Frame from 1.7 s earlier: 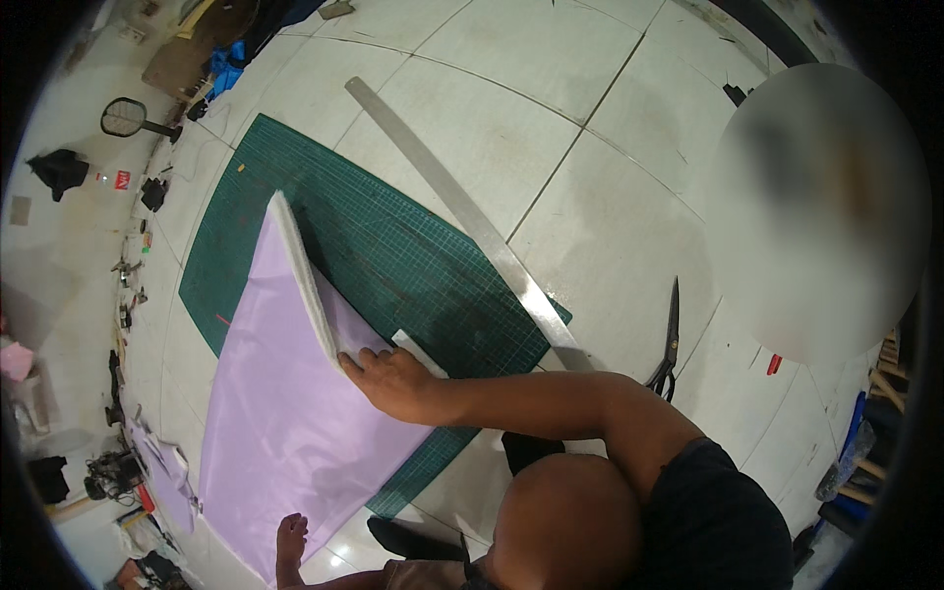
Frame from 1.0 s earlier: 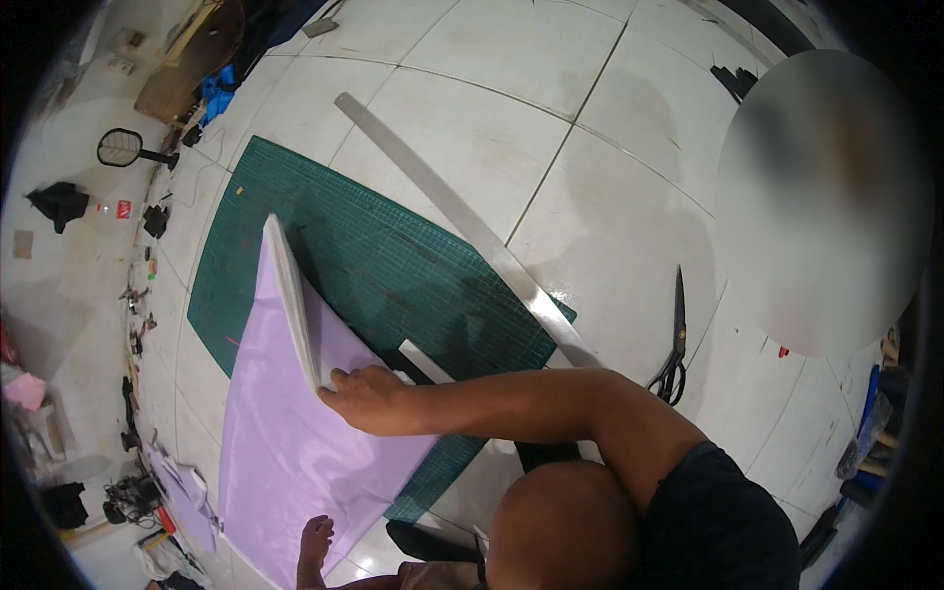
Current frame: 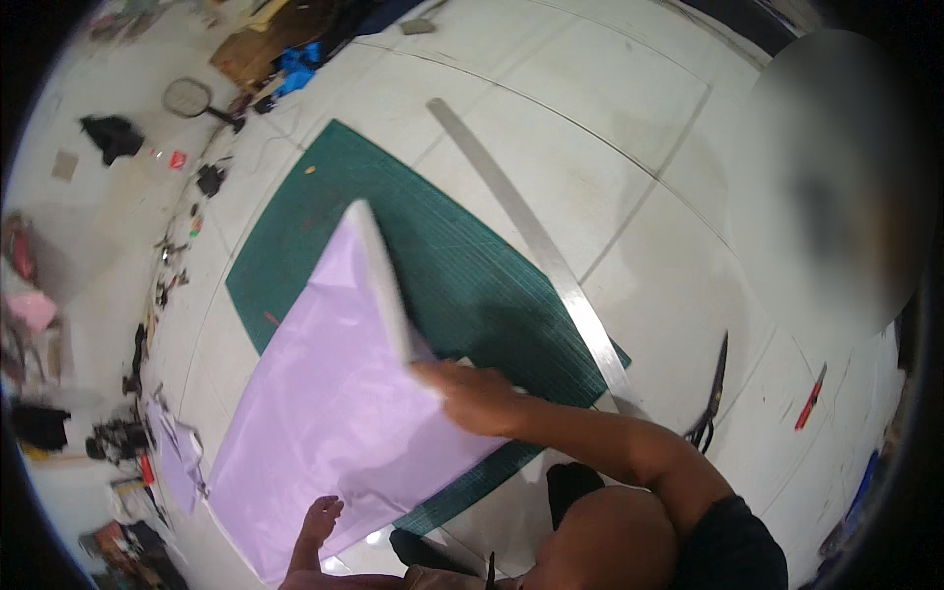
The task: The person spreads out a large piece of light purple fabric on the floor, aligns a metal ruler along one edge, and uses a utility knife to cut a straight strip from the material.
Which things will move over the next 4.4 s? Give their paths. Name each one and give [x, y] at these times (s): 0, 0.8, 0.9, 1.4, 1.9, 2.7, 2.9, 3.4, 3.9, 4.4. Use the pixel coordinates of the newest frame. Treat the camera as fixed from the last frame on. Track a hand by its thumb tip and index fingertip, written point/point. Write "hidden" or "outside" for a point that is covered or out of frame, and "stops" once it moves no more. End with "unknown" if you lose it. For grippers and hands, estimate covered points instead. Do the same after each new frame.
light purple fabric: [332, 398] [353, 417] [350, 419] [356, 415] [358, 392] [353, 396] [328, 422] [322, 409] [310, 430] [361, 407]
green cutting mat: [435, 302] [435, 302] [435, 302] [435, 302] [435, 302] [460, 324] [440, 337] [460, 359] [475, 355] [536, 447]
long metal ruler: [550, 258] [550, 258] [550, 258] [557, 278] [623, 257] [618, 239] stops
left hand: [339, 506]/[335, 502] [333, 524]/[318, 521] [329, 517]/[314, 512] [333, 457]/[337, 431] [513, 373]/[539, 347] [454, 380]/[471, 367] [380, 361]/[379, 357] [304, 328]/[296, 331] [337, 304]/[335, 297] [340, 413]/[346, 382]
right hand: [447, 399]/[423, 365] [532, 360]/[557, 345] [534, 360]/[555, 358] [602, 367]/[622, 343] [646, 347]/[661, 328] [566, 329]/[583, 315] [569, 325]/[582, 296] [643, 360]/[656, 321] [664, 366]/[675, 327] [620, 343]/[629, 306]

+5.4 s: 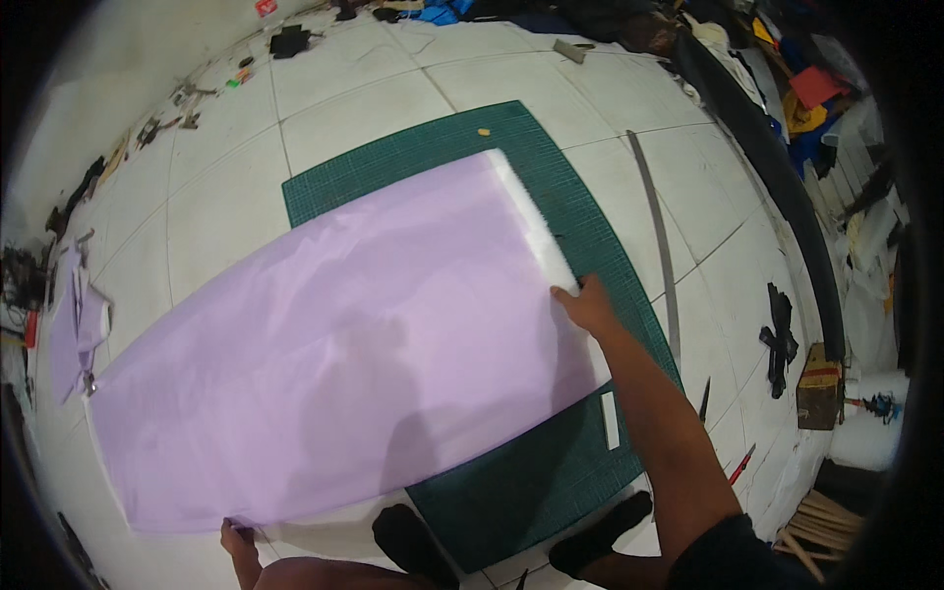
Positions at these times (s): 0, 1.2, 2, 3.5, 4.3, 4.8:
light purple fabric: [354, 347] [348, 309] [311, 307] [396, 273] [378, 280] [378, 280]
left hand: [221, 516]/[231, 516] [220, 509]/[223, 507] [238, 486]/[227, 494] [192, 472]/[202, 471] [296, 411]/[262, 392] [273, 466]/[231, 436]
right hand: [552, 286]/[582, 278] [549, 226]/[567, 219] [576, 203]/[593, 198] [611, 266]/[620, 262] [704, 437]/[708, 415] [684, 417]/[707, 406]

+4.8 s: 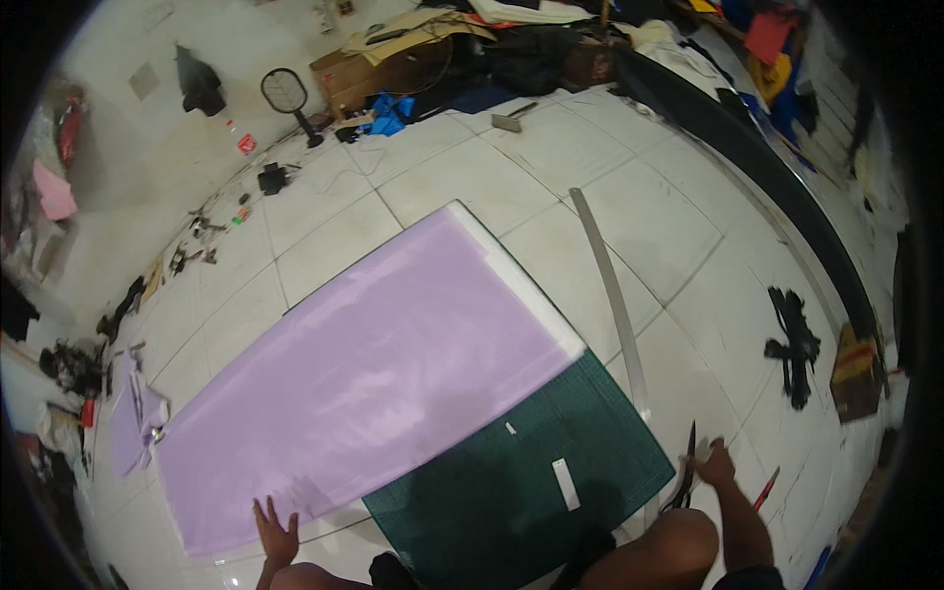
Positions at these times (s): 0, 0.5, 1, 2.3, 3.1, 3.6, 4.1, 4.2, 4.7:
light purple fabric: [369, 383] [369, 383] [369, 383] [402, 368] [409, 370] [399, 379] stops
long metal ruler: [622, 322] [622, 322] [622, 322] [622, 322] [622, 322] [622, 322] [623, 336] [625, 341] [670, 338]
black scissors: [687, 475] [689, 469] [714, 427] [716, 436] stops
left hand: [299, 521]/[269, 499] outside/[308, 584] [395, 425]/[375, 400] [435, 271]/[431, 276] [449, 285]/[443, 283] [425, 310]/[410, 295] [345, 409]/[330, 403] [321, 448]/[305, 445] [306, 495]/[290, 500]
right hand: [686, 464]/[715, 446] [675, 484]/[693, 467] [707, 457]/[718, 441] [660, 369]/[680, 358] [659, 369]/[680, 357] [659, 368]/[680, 357] [633, 388]/[653, 381] [632, 397]/[651, 393] [666, 360]/[687, 353]

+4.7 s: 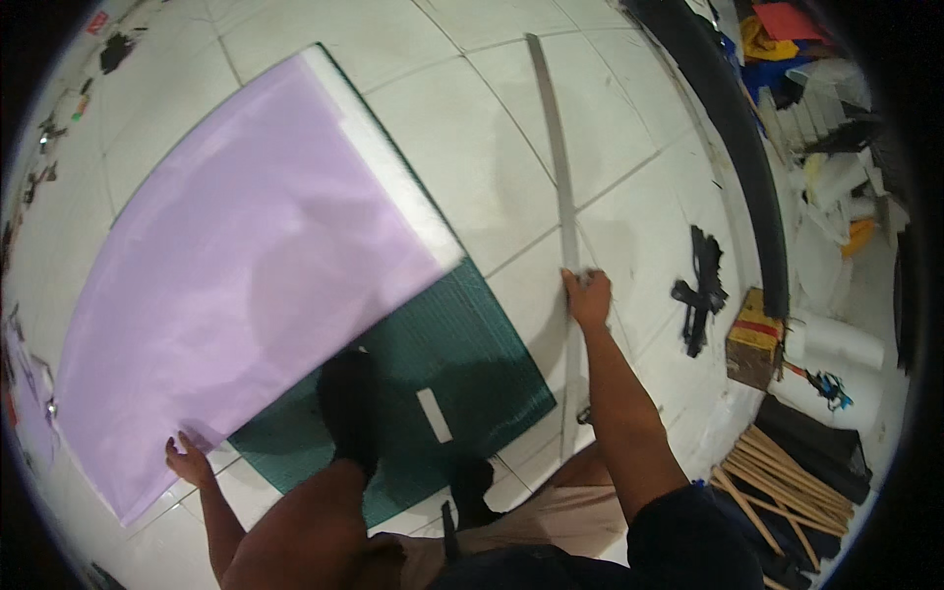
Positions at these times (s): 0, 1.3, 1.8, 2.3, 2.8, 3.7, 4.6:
light purple fabric: [243, 273] [231, 282] [228, 288] [235, 283] [232, 288] [244, 274] [244, 274]
long metal ruler: [571, 251] [362, 182] [375, 207] [375, 207] [375, 207] [365, 199] [357, 179]
left hand: [179, 433]/[168, 441] [194, 445]/[201, 439] [195, 448]/[201, 442] [197, 444]/[200, 437] [171, 424]/[160, 433] [295, 191]/[281, 159] [320, 189]/[300, 150]
right hand: [561, 274]/[586, 270] [380, 221]/[399, 207] [436, 252]/[459, 237] [431, 251]/[457, 247] [439, 262]/[461, 254] [440, 289]/[468, 270] [451, 341]/[466, 313]

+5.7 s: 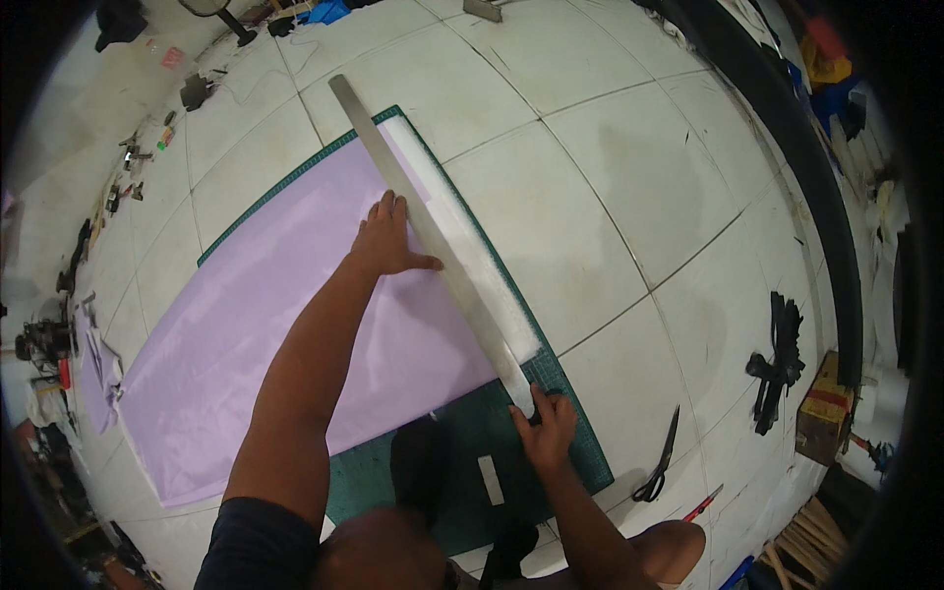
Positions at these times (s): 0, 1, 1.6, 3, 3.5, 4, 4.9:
long metal ruler: [440, 251] [469, 315] [471, 327] [465, 285] [465, 285] [465, 285] [453, 271]
red utility knife: [702, 504] [702, 504] [707, 537] [786, 412] [608, 353] [523, 330] [517, 385]
short white strip: [490, 479] [601, 385] [625, 368] stops
left hand: [433, 267]/[397, 197] [429, 257]/[404, 193] [421, 253]/[396, 189] [551, 405]/[543, 370] [558, 300]/[585, 297] [516, 323]/[540, 326] [408, 233]/[384, 192]
right hand: [517, 411]/[536, 387] [590, 405]/[614, 386] [674, 527]/[686, 520] [765, 408]/[772, 400] [602, 334]/[599, 303] [523, 352]/[529, 331] [509, 411]/[535, 395]

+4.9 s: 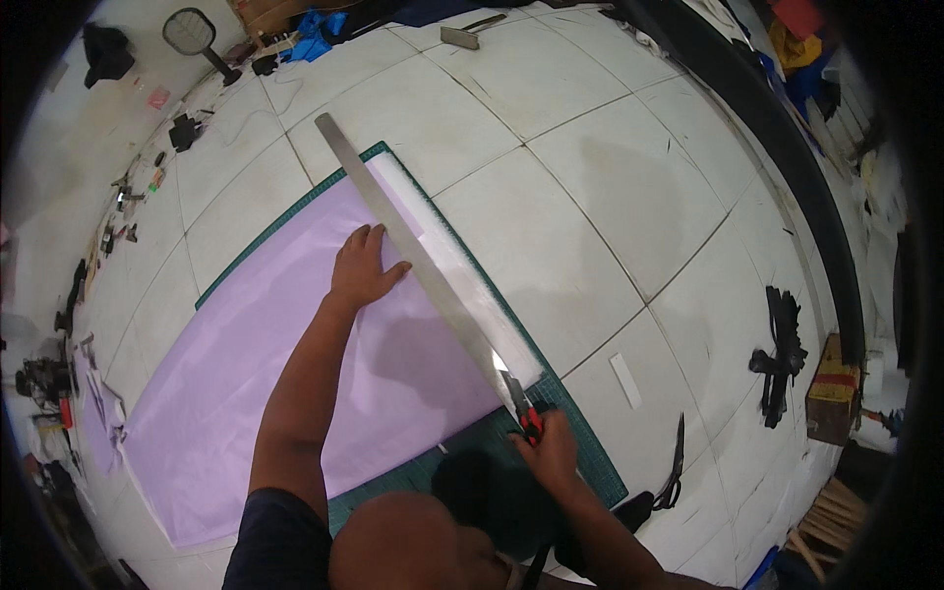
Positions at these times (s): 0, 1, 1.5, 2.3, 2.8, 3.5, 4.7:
long metal ruler: [450, 302] [458, 304] [449, 300] [458, 322] [458, 318] hidden hidden
red utility knife: [524, 410] [452, 285] [443, 276] [537, 402] [511, 349] [435, 272] [435, 276]
left hand: [404, 267]/[378, 228] [432, 298]/[396, 232] [438, 310]/[402, 225] stops
right hand: [517, 436]/[541, 418] [478, 320]/[485, 311] [471, 311]/[475, 302] [551, 435]/[558, 426] [535, 393]/[543, 378] [468, 307]/[472, 301] [468, 310]/[474, 302]

